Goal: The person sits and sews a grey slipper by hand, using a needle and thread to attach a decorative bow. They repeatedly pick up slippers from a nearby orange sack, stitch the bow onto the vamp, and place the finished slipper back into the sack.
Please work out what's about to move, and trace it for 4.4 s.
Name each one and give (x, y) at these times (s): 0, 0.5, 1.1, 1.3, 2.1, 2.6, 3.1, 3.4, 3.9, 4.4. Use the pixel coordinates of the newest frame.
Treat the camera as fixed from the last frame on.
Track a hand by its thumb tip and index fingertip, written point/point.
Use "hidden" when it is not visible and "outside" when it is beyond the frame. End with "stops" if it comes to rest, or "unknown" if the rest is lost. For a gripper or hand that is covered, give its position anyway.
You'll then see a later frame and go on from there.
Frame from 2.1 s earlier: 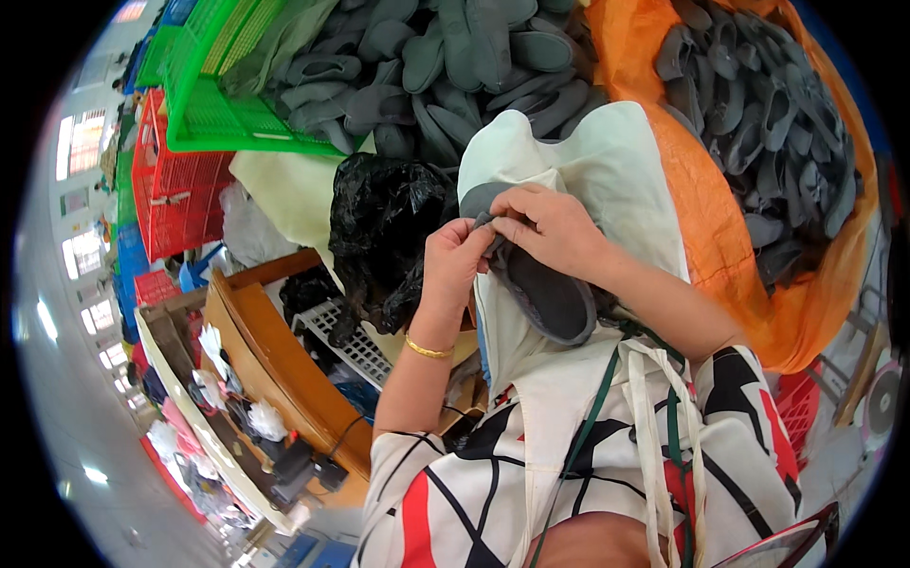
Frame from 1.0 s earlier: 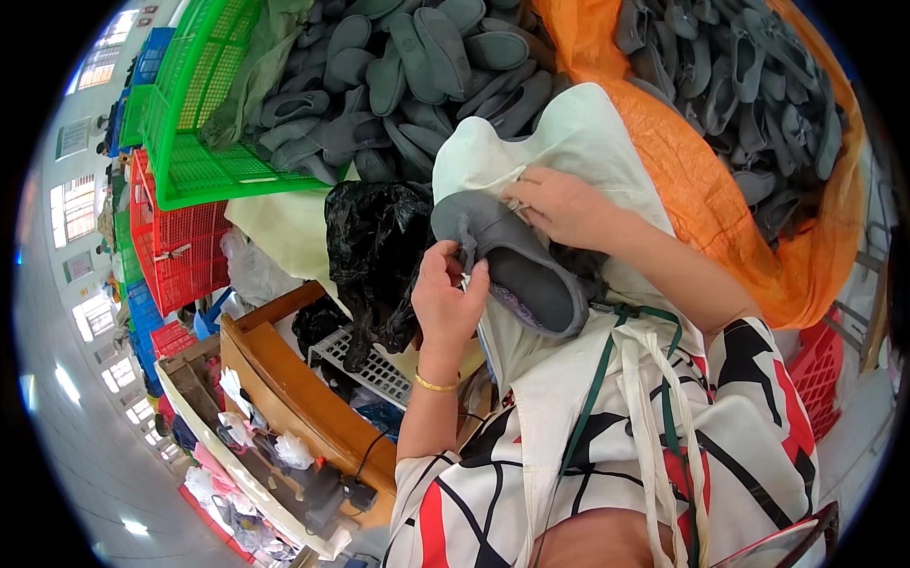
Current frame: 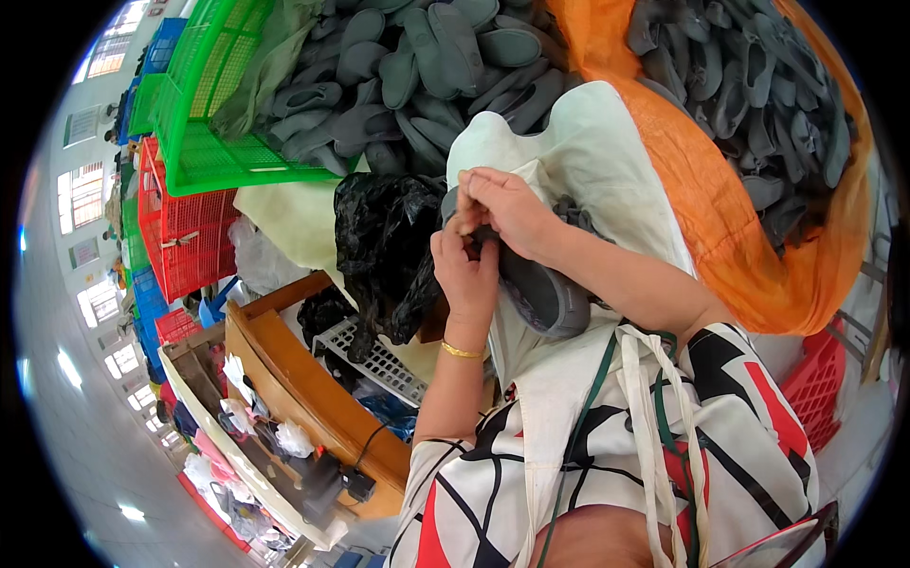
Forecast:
grey slipper: (529, 277) (542, 284) (563, 310) (566, 308) (554, 310) (563, 300) (567, 297) (564, 298) (567, 301) (558, 309)
sewing needle with thread: (461, 182) (566, 239) (607, 280) (598, 321) (565, 253) (642, 227) (645, 222) (756, 283) (665, 359) (569, 246)
left hand: (487, 241)/(469, 217) (531, 232)/(544, 209) (582, 263)/(571, 269) (582, 258)/(573, 271) (561, 252)/(561, 256) (550, 243)/(550, 254) (571, 253)/(567, 243) (567, 251)/(560, 244) (572, 252)/(567, 262) (563, 256)/(562, 261)
right hand: (467, 179)/(469, 199) (564, 226)/(567, 256) (602, 295)/(610, 289) (612, 334)/(613, 324) (578, 255)/(575, 253) (642, 230)/(642, 236) (650, 224)/(649, 229) (724, 325)/(720, 321) (642, 378)/(638, 375) (587, 253)/(585, 249)

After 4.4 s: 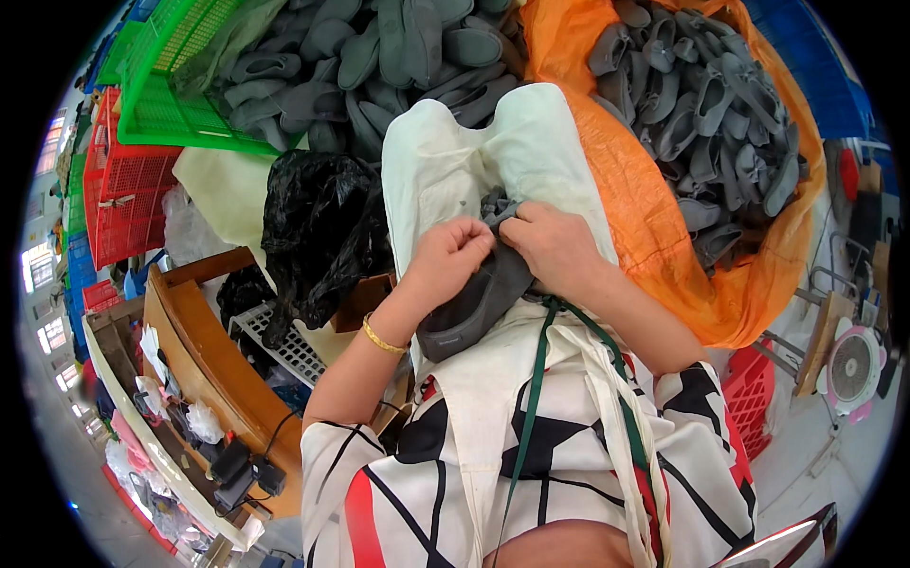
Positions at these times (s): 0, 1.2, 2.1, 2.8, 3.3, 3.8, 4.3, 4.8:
grey slipper: (481, 294) (490, 281) (483, 267) (488, 284) (489, 287) (492, 282) (495, 272) (495, 262)
sewing needle with thread: (499, 231) (586, 185) hidden hidden hidden (544, 221) (660, 169) hidden
thread snips on green cord: (535, 297) (535, 297) (545, 296) (528, 234) (522, 234) (537, 291) stops
left hand: (491, 241)/(489, 246) (504, 237)/(499, 236) (494, 216)/(494, 220) (497, 222)/(500, 226) (497, 220)/(501, 225) (501, 251)/(495, 255) (499, 272)/(495, 271) (502, 301)/(505, 285)
right hand: (516, 240)/(514, 235) (592, 186)/(589, 192) (560, 306)/(569, 298) (527, 246)/(549, 238) (519, 244)/(540, 236) (546, 233)/(554, 236) (662, 173)/(652, 184) (549, 250)/(561, 249)

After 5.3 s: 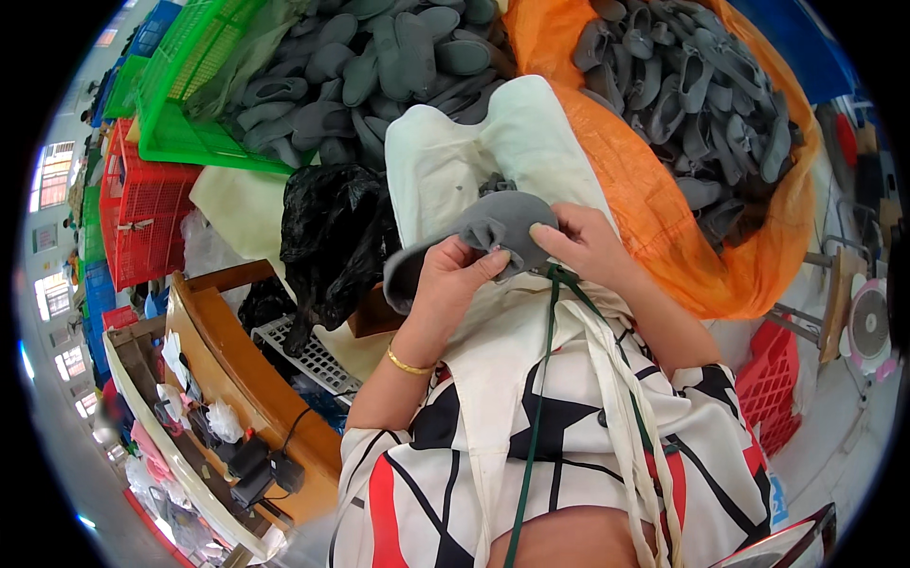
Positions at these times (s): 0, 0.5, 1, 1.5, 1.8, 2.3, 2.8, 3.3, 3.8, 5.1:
grey slipper: (476, 244) (709, 99) (720, 68) stops
grey fabric bow: hidden hidden (515, 211) (518, 216) (515, 240) (515, 271) (514, 277) (514, 286) (515, 287) (487, 224)
sewing needle with thread: hidden hidden hidden hidden (501, 241) (523, 258) (515, 267) (512, 272) (514, 279) (636, 87)
left hand: (505, 255)/(506, 238) (484, 211)/(486, 206) (509, 202)/(514, 194) (516, 230)/(513, 215) (503, 252)/(501, 237) (494, 276)/(495, 258) (495, 283)/(495, 266) (502, 293)/(498, 276) (507, 297)/(503, 283) (492, 225)/(486, 221)
right hand: (537, 233)/(545, 236) (680, 176)/(668, 171) (581, 215)/(581, 196) (531, 217)/(531, 207) (528, 231)/(524, 222) (533, 264)/(533, 261) (534, 271)/(524, 267) (526, 280)/(521, 280) (526, 281)/(521, 276) (649, 94)/(646, 98)

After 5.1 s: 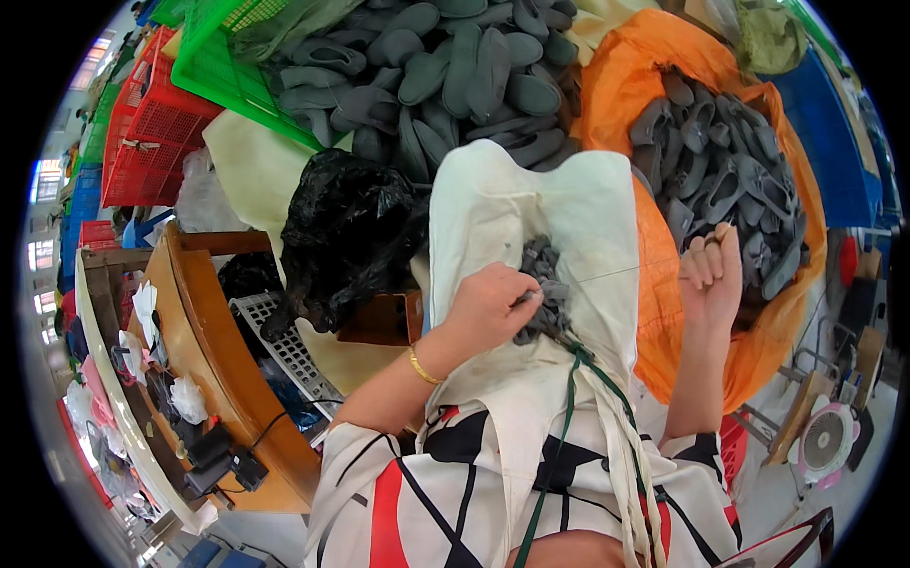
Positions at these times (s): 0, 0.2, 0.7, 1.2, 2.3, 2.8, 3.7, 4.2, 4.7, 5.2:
grey slipper: hidden hidden (467, 162) (494, 181) (482, 281) (485, 276) (491, 278) (493, 281) stops
grey fabric bow: (537, 295) (557, 281) (613, 224) (611, 223) (564, 262) (486, 292) (493, 289) stops
sewing needle with thread: (722, 226) (585, 274) hidden hidden hidden (525, 294) (520, 275) (524, 280) (524, 284) (524, 277)
left hand: (543, 298)/(538, 292) (558, 285)/(554, 282) (497, 170)/(501, 176) (486, 179)/(470, 171) (500, 306)/(477, 307) (490, 267)/(492, 266) (506, 269)/(506, 265) (512, 273)/(512, 267) (504, 273)/(506, 272) (519, 285)/(523, 272)
right hand: (730, 236)/(726, 239) (593, 269)/(594, 255) (623, 242)/(624, 236) (619, 234)/(619, 232) (577, 275)/(566, 272) (529, 317)/(526, 307) (538, 292)/(531, 285) (534, 291)/(534, 291) (535, 293)/(533, 287) (533, 288)/(532, 279)

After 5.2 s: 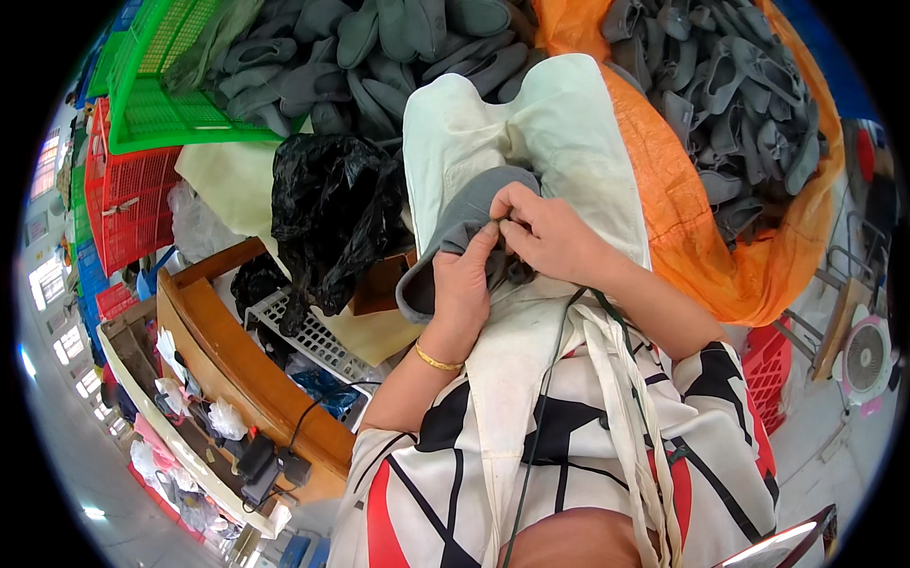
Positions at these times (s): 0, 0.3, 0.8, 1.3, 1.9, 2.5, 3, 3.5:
grey slipper: (464, 236) (459, 243) (524, 182) (515, 190) stops
grey fabric bow: (466, 244) (479, 246) (519, 205) (507, 217) (503, 216) (504, 230) (505, 230) (511, 229)
sewing needle with thread: (493, 217) (505, 227) (586, 204) (568, 212) (681, 176) (520, 236) stops
left hand: (491, 228)/(494, 211) (514, 238)/(519, 233) (535, 201)/(530, 188) (520, 221)/(504, 220) (516, 230)/(514, 230) (493, 227)/(509, 222) stops
right hand: (507, 227)/(504, 218) (513, 221)/(516, 217) (592, 191)/(589, 200) (575, 200)/(572, 208) (686, 179)/(681, 179) (540, 243)/(530, 241) stops

